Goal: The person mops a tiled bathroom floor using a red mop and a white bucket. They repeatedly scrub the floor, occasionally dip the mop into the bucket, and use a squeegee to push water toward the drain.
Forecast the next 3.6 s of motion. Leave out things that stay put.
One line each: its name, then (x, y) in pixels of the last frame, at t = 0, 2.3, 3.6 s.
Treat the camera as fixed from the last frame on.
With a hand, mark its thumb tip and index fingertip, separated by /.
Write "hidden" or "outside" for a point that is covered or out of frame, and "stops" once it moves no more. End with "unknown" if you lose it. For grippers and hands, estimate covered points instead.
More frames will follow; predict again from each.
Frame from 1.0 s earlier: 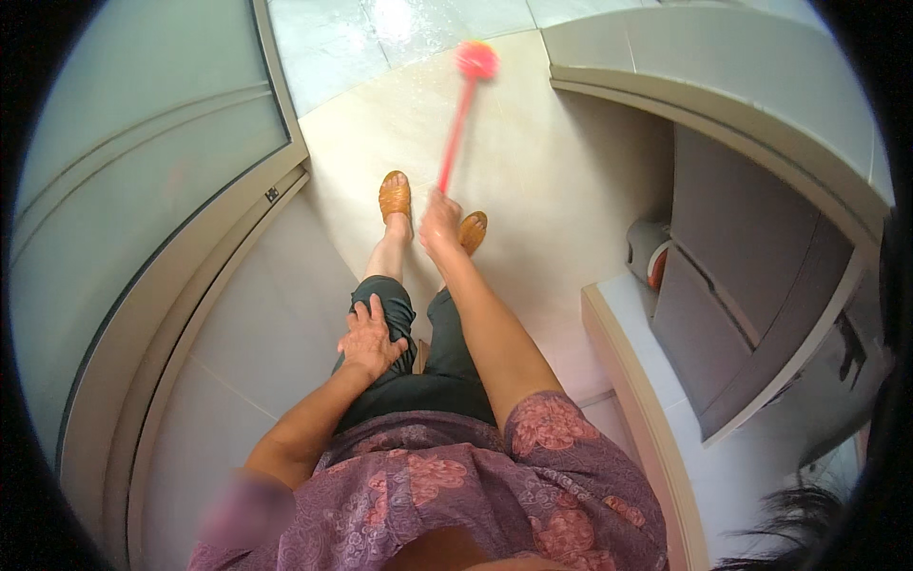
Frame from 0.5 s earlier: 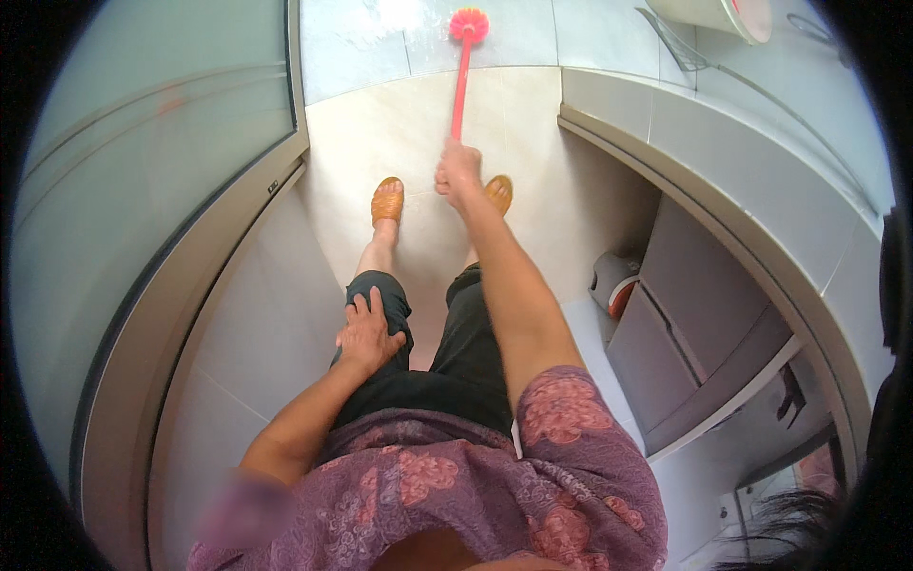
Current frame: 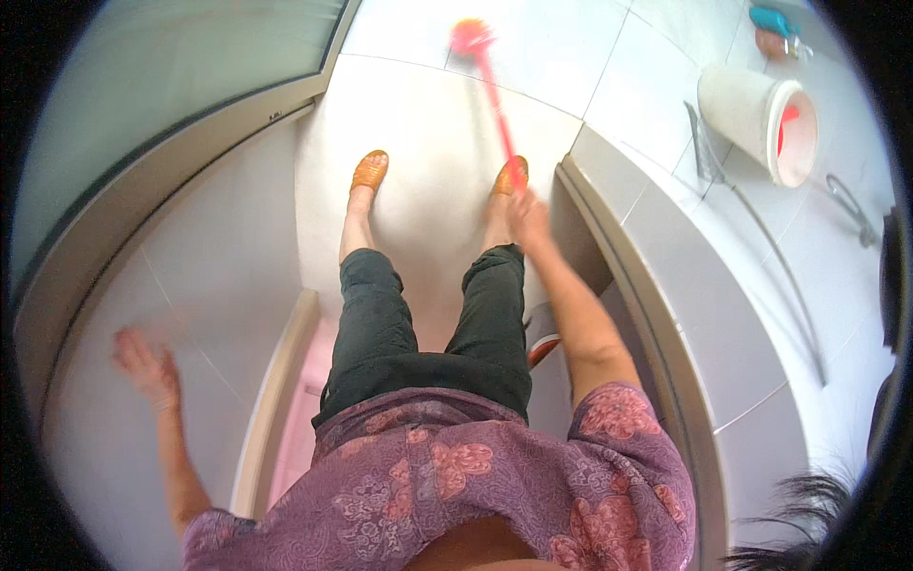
red long-handled scrub brush: (495, 108) (461, 142) (417, 185)
left hand: (162, 339)/(136, 323) (488, 235)/(479, 226) (482, 245)/(477, 236)
right hand: (513, 195)/(519, 195) (518, 205)/(512, 187) (481, 214)/(475, 195)

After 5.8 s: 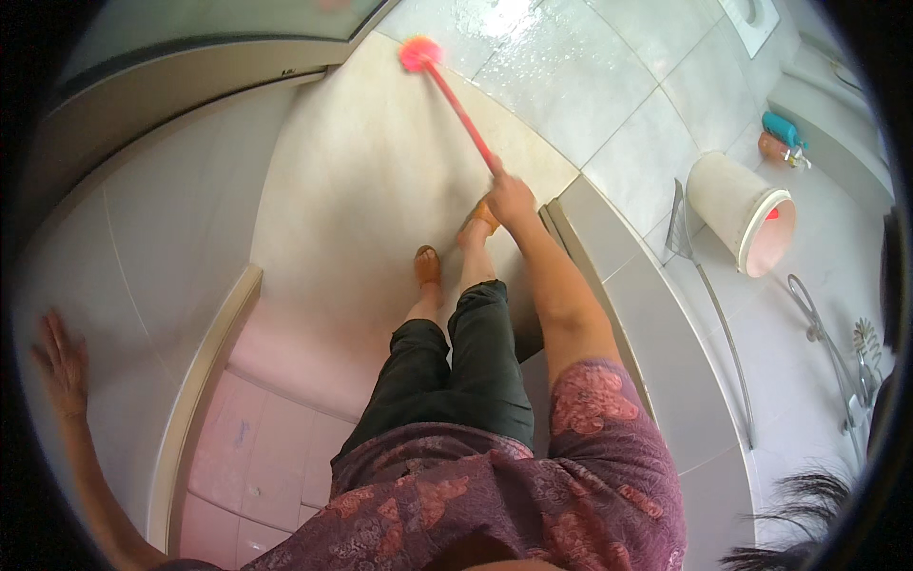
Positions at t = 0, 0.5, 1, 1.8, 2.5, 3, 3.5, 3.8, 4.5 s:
red long-handled scrub brush: (458, 111) (453, 101) (556, 188) (461, 110) (489, 92) (595, 61) (559, 108) (630, 78) (620, 56)
left hand: (73, 336)/(56, 310) (78, 340)/(59, 314) (81, 355)/(66, 323) (85, 361)/(73, 324) (282, 269)/(268, 207) (377, 250)/(384, 229) (386, 261)/(375, 250) (380, 276)/(357, 273) (393, 232)/(393, 170)
right hand: (500, 189)/(498, 158) (485, 181)/(484, 152) (528, 244)/(527, 244) (470, 197)/(482, 168) (497, 177)/(506, 151) (592, 124)/(597, 114) (582, 188)/(583, 167) (607, 132)/(619, 122) (595, 98)/(601, 99)

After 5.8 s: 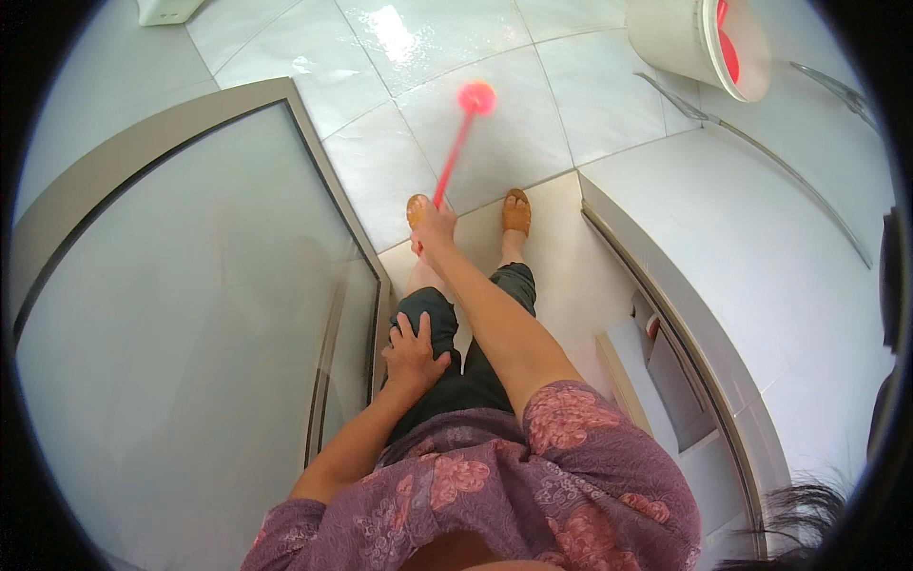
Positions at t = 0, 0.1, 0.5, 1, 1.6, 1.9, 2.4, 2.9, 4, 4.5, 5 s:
red long-handled scrub brush: (454, 156) (421, 113) (479, 69) (501, 94) (531, 73) (543, 79) (545, 66) (453, 26) (466, 18) (500, 11) outside
metal-handled floor squeegee: (787, 168) (787, 168) (787, 168) (787, 168) (787, 168) (787, 168) (787, 168) (787, 168) (787, 168) (771, 197) (707, 177)
left hand: (443, 357)/(423, 314) (443, 354)/(422, 312) (455, 336)/(433, 293) (496, 322)/(471, 286) (497, 285)/(479, 239) (455, 262)/(444, 211) (433, 247)/(424, 198) (444, 81)/(445, 100) (440, 85)/(437, 88) (473, 69)/(471, 71) (387, 37)/(382, 44)
right hand: (434, 197)/(425, 211) (426, 169)/(418, 180) (484, 132)/(488, 129) (548, 152)/(548, 141) (572, 146)/(565, 144) (535, 142)/(540, 129) (521, 131)/(530, 124) (444, 104)/(445, 100) (816, 207)/(817, 197) (764, 215)/(758, 202) (682, 197)/(672, 190)

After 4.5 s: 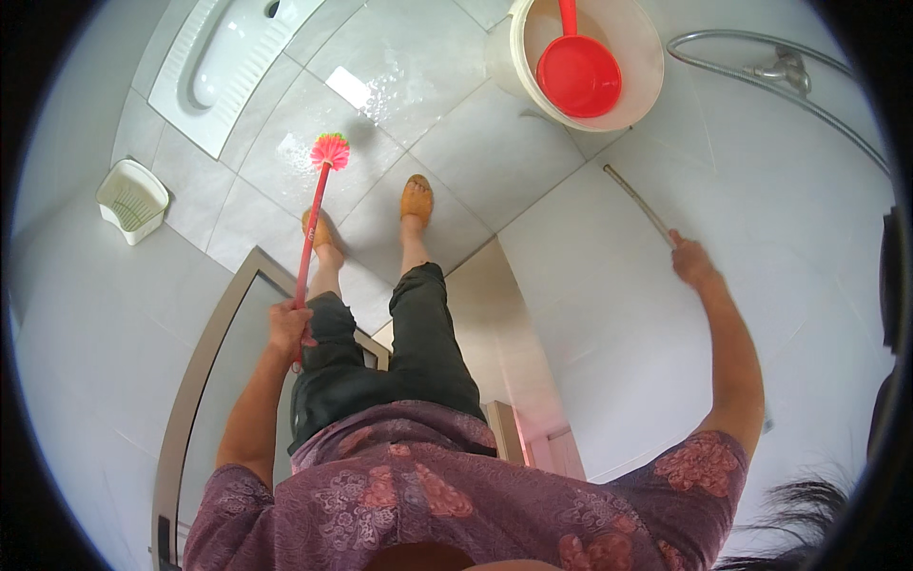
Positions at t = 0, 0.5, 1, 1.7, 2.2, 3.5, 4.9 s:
red long-handled scrub brush: (311, 236) (268, 246) (220, 247) (221, 267) (240, 263) (227, 275) (220, 272)
metal-handled floor squeegee: (673, 240) (490, 326) (365, 253) (348, 136) (342, 99) (190, 147) (235, 143)
left hand: (307, 312)/(307, 313) (261, 313)/(262, 316) (227, 310)/(228, 311) (233, 329)/(233, 329) (244, 329)/(244, 331) (239, 336)/(242, 339) (235, 337)/(235, 340)
right hand: (676, 255)/(673, 235) (493, 327)/(490, 317) (376, 219)/(375, 223) (339, 130)/(345, 125) (337, 102)/(345, 97) (180, 155)/(186, 147) (219, 130)/(229, 119)

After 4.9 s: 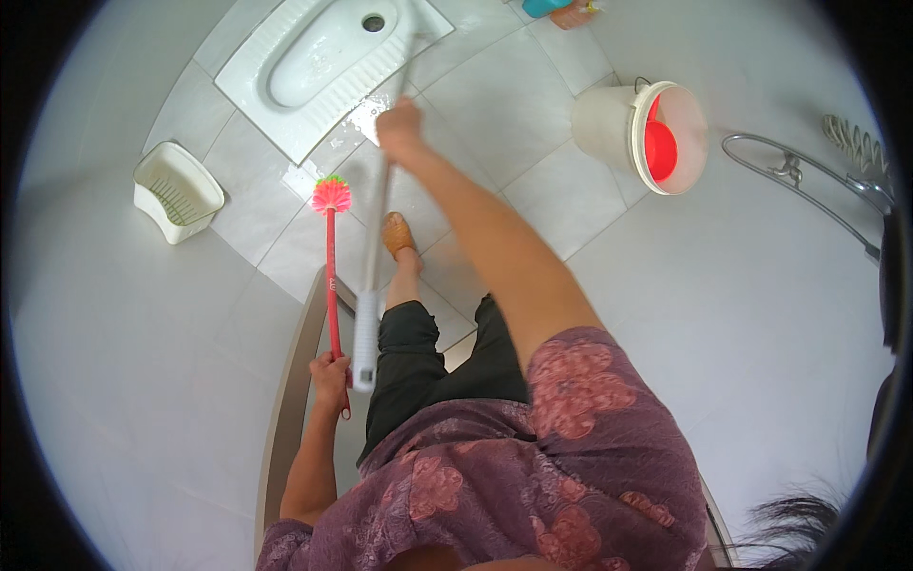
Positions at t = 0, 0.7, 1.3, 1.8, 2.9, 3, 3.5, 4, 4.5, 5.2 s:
red long-handled scrub brush: (331, 283) (333, 284) (334, 280) (338, 281) (367, 242) (368, 241) (410, 239) (488, 224) (571, 226) (473, 190)
metal-handled floor squeegee: (391, 143) (340, 155) (365, 158) (461, 192) (691, 230) (703, 232) (784, 218) (790, 196) stops
left hand: (346, 359)/(347, 362) (347, 357)/(349, 360) (346, 357)/(346, 360) (345, 357)/(345, 360) (360, 327)/(360, 331) (361, 325)/(362, 329) (405, 316)/(403, 323) (477, 294)/(477, 302) (565, 277)/(557, 273) (462, 266)/(457, 252)
right hand: (380, 122)/(390, 115) (337, 144)/(341, 130) (361, 155)/(367, 137) (459, 173)/(467, 172) (651, 275)/(649, 262) (666, 284)/(664, 274) (763, 245)/(761, 235) (723, 228)/(723, 218) (596, 222)/(589, 225) (639, 160)/(632, 163)

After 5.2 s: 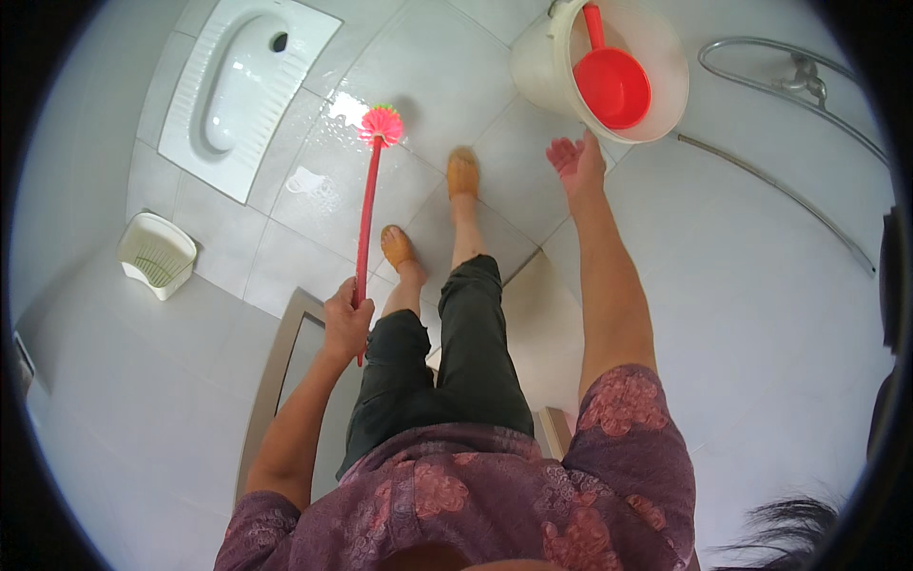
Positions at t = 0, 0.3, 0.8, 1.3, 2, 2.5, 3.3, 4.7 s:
red long-handled scrub brush: (367, 221) (381, 222) (395, 217) (395, 237) (395, 206) (379, 225) (296, 246) (219, 318)
metal-handled floor squeegee: (772, 181) (772, 181) (772, 181) (772, 181) (772, 181) (761, 203) (556, 185) (151, 250)
white bucket with red scoop: (603, 69) (620, 76) (613, 98) (558, 189) (550, 219) stops
left hand: (364, 302)/(361, 286) (376, 303)/(374, 283) (395, 296)/(390, 275) (387, 313)/(382, 293) (380, 296)/(381, 273) (373, 297)/(371, 291) (292, 326)/(296, 309) (241, 378)/(244, 368)
right hand: (578, 131)/(572, 135) (567, 60)/(579, 62) (565, 135)/(566, 131) (564, 279)/(563, 273) (669, 208)/(670, 201) (775, 236)/(778, 228) (559, 176)/(561, 177) (181, 223)/(185, 217)

